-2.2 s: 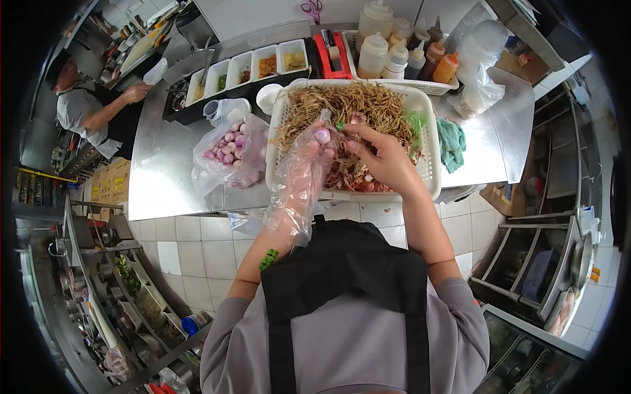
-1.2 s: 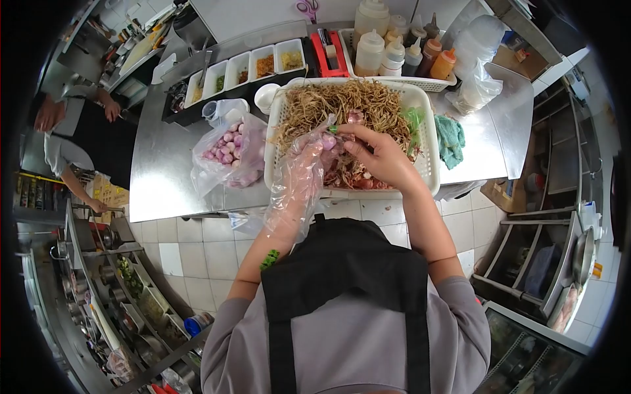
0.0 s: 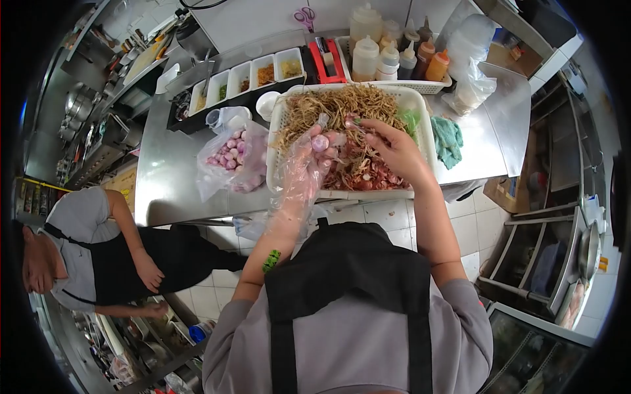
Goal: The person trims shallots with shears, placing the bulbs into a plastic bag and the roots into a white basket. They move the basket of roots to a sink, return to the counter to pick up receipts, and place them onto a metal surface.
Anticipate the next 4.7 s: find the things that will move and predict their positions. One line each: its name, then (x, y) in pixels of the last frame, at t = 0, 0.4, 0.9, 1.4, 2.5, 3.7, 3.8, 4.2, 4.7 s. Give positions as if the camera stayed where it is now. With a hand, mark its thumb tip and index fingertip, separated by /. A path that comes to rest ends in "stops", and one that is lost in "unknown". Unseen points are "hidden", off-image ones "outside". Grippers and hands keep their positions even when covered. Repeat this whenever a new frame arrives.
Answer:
small knife with dark handle: (361, 129) (378, 128) (396, 81) (402, 95) (424, 105) (448, 105) (464, 109) (328, 152) (317, 174)
peeled purple shallot: (319, 143) (305, 133) hidden hidden hidden hidden hidden hidden hidden
left hand: (310, 144)/(316, 130) (291, 137)/(298, 120) (220, 147)/(215, 142) (276, 121)/(296, 115) (489, 390)/(543, 390) (242, 131)/(258, 128) (241, 133)/(252, 125) (328, 127)/(347, 123) (312, 84)/(366, 79)
right hand: (366, 139)/(364, 124) (375, 140)/(380, 121) (422, 98)/(409, 79) (421, 94)/(414, 81) (410, 84)/(409, 87) (426, 115)/(439, 99) (443, 108)/(460, 98) (320, 158)/(324, 147) (311, 187)/(307, 177)

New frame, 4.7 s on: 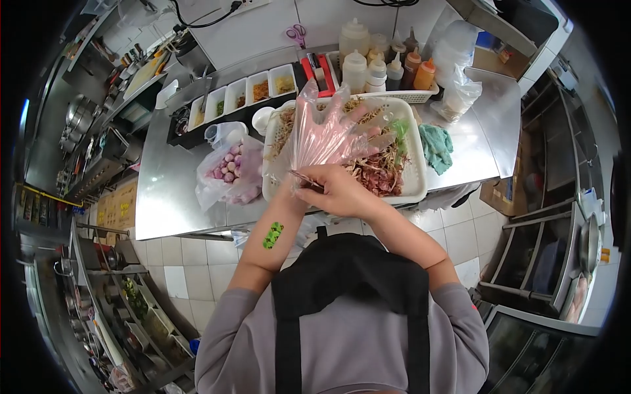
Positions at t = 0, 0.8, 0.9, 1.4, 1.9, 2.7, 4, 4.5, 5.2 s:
small knife with dark handle: (308, 181) (373, 118) (369, 120) (332, 87) (349, 49) (410, 107) (351, 144) stops
bunch of shallots with dried stalks: (340, 126) (345, 126) (340, 125) (322, 107) (315, 77) (359, 114) (365, 125) stops
left hand: (301, 98)/(350, 91) (319, 133)/(311, 101) (305, 143)/(300, 113) (305, 111)/(304, 90) (306, 116)/(302, 90) (340, 139)/(332, 123) (337, 146)/(337, 143) (345, 145)/(340, 132) (344, 138)/(338, 130)
right hand: (302, 194)/(298, 185) (385, 129)/(379, 117) (385, 130)/(386, 122) (324, 118)/(325, 89) (324, 70)/(329, 60) (391, 109)/(406, 98) (368, 167)/(361, 145) (369, 161)/(360, 143) (357, 158)/(357, 148)

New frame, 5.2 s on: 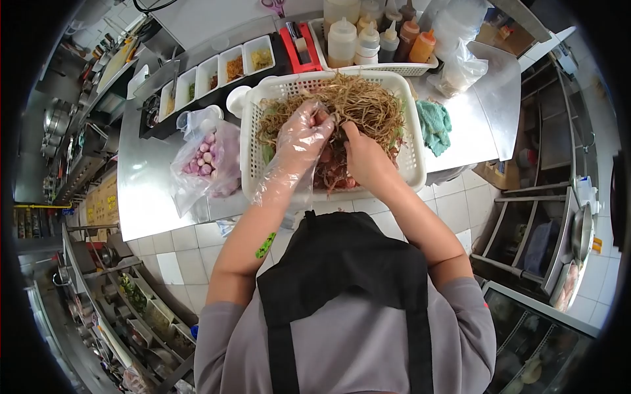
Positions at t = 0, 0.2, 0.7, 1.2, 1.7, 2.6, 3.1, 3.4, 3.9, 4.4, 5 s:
small knife with dark handle: (340, 127) (334, 125) (336, 123) (337, 122) (330, 113) (340, 92) (368, 89) (314, 160) (325, 129) (327, 119) (351, 112)
bunch of shallots with dried stalks: (357, 104) (354, 107) (363, 108) (353, 106) (345, 109) (324, 105) (326, 106) (335, 105) (333, 103) (333, 103) (332, 116)
unpeeled red shallot: (320, 117) (317, 114) (317, 117) (254, 132) (245, 114) hidden hidden hidden hidden hidden hidden
left hand: (332, 123)/(325, 113) (326, 119)/(320, 110) (337, 122)/(335, 121) (267, 120)/(265, 120) (238, 85)/(235, 68) (284, 146)/(278, 137) (305, 148)/(293, 148) (298, 149)/(284, 140) (272, 137)/(270, 134) (284, 153)/(281, 146) (299, 127)/(291, 119)
right hand: (348, 145)/(348, 133) (343, 158)/(338, 140) (330, 146)/(326, 135) (342, 129)/(338, 114) (334, 123)/(324, 99) (333, 95)/(335, 110) (369, 115)/(369, 92) (329, 174)/(319, 154) (337, 144)/(330, 125) (340, 134)/(333, 114) (314, 177)/(307, 168)

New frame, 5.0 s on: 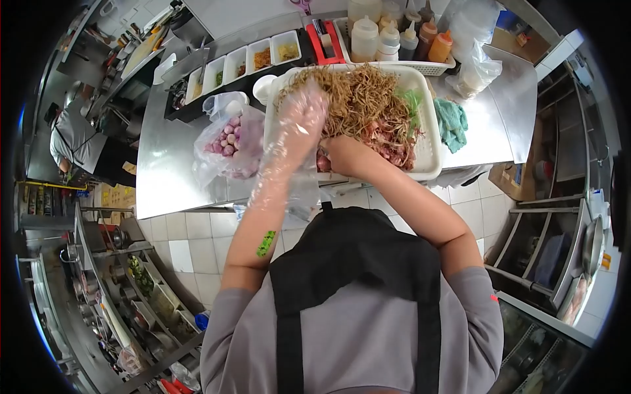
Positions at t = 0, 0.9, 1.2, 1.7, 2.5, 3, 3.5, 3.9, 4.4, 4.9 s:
small knife with dark handle: (370, 96) (410, 86) (423, 61) (425, 90) (442, 79) (385, 93) (355, 130) (365, 111) (381, 83) outside
bunch of shallots with dried stalks: (353, 100) (346, 89) (349, 77) (387, 87) (383, 97) (364, 98) (374, 105) (383, 104) (358, 108) (394, 31)
unpeeled red shallot: hidden hidden hidden hidden hidden (334, 120) (329, 121) (335, 102) (301, 109) hidden
left hand: (322, 107)/(315, 101) (306, 84)/(306, 66) (325, 55)/(333, 38) (361, 103)/(357, 92) (363, 114)/(350, 103) (342, 128)/(339, 107) (338, 124)/(331, 114) (355, 95)/(345, 87) (298, 92)/(303, 89) (296, 109)/(280, 90)
right hand: (333, 160)/(327, 152) (419, 103)/(412, 83) (404, 76)/(419, 50) (405, 77)/(399, 61) (437, 101)/(443, 71) (392, 113)/(392, 92) (370, 154)/(359, 130) (363, 143)/(357, 131) (377, 105)/(383, 84) (409, 4)/outside

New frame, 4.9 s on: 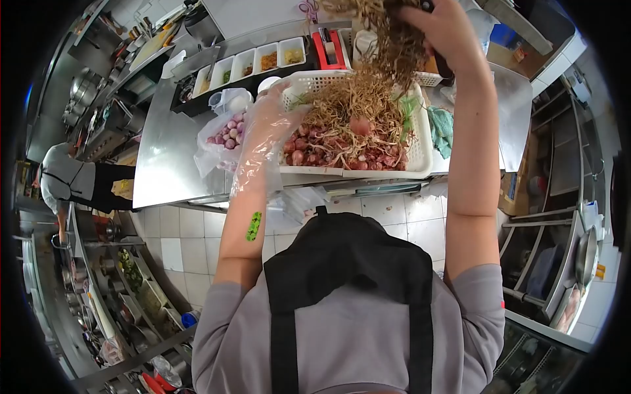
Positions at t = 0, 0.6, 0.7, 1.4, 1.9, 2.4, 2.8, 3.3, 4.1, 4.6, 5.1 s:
small knife with dark handle: (426, 8) (454, 35) (456, 31) (396, 68) (397, 46) (406, 51) (345, 115) (358, 114) (339, 129) (326, 139) (331, 135)
bunch of shallots with dried stalks: (386, 34) (406, 34) (409, 29) (363, 104) (370, 95) (366, 91) (369, 88) (353, 82) stops
left hand: (297, 105)/(284, 88) (317, 107)/(314, 89) (318, 114)/(316, 96) (332, 70)/(326, 72) (307, 79)/(338, 97) (333, 109)/(327, 109) (334, 120)/(327, 111) (307, 102)/(315, 115) (307, 114)/(296, 111) (305, 123)/(303, 119) (310, 144)/(308, 145)
right hand: (401, 12)/(407, 4) (421, 14)/(423, 9) (427, 19)/(429, 16) (370, 89)/(389, 65) (379, 58)/(384, 54) (398, 69)/(411, 50) (356, 133)/(349, 121) (362, 122)/(359, 108) (326, 155)/(313, 144) (336, 148)/(319, 131) (344, 145)/(334, 131)

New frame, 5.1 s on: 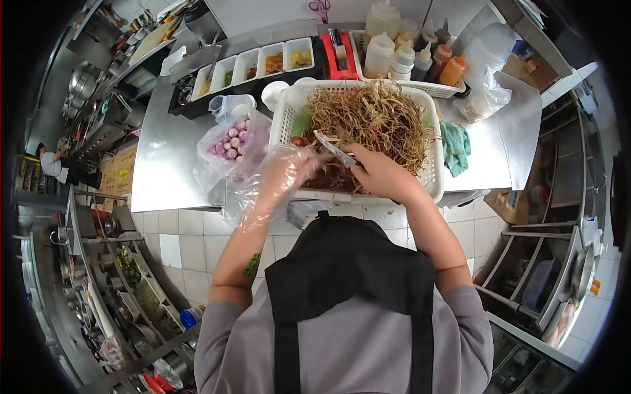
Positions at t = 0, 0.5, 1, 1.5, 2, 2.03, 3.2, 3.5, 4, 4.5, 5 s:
small knife with dark handle: (342, 156) (347, 138) (339, 125) (360, 108) (371, 88) (368, 88) (414, 67) (407, 54) (393, 34) (428, 92) (432, 86)
bunch of shallots with dried stalks: (373, 118) (373, 118) (373, 118) (378, 141) (379, 151) (380, 151) (374, 106) (382, 127) (367, 88) (388, 129) (395, 129)
left hand: (320, 165)/(316, 165) (313, 122)/(300, 112) (296, 89)/(320, 101) (334, 106)/(335, 126) (354, 135)/(358, 142) (350, 132)/(354, 137) (359, 136)/(337, 107) (359, 92)/(367, 75) (372, 142)/(337, 102) (337, 138)/(322, 117) (343, 128)/(339, 99)
right hand: (356, 169)/(345, 152) (368, 161)/(350, 143) (365, 146)/(354, 131) (377, 129)/(370, 115) (372, 100)/(372, 79) (369, 104)/(368, 82) (392, 97)/(391, 74) (375, 112)/(378, 79) (374, 55)/(371, 36) (403, 92)/(413, 82) (422, 111)/(420, 77)

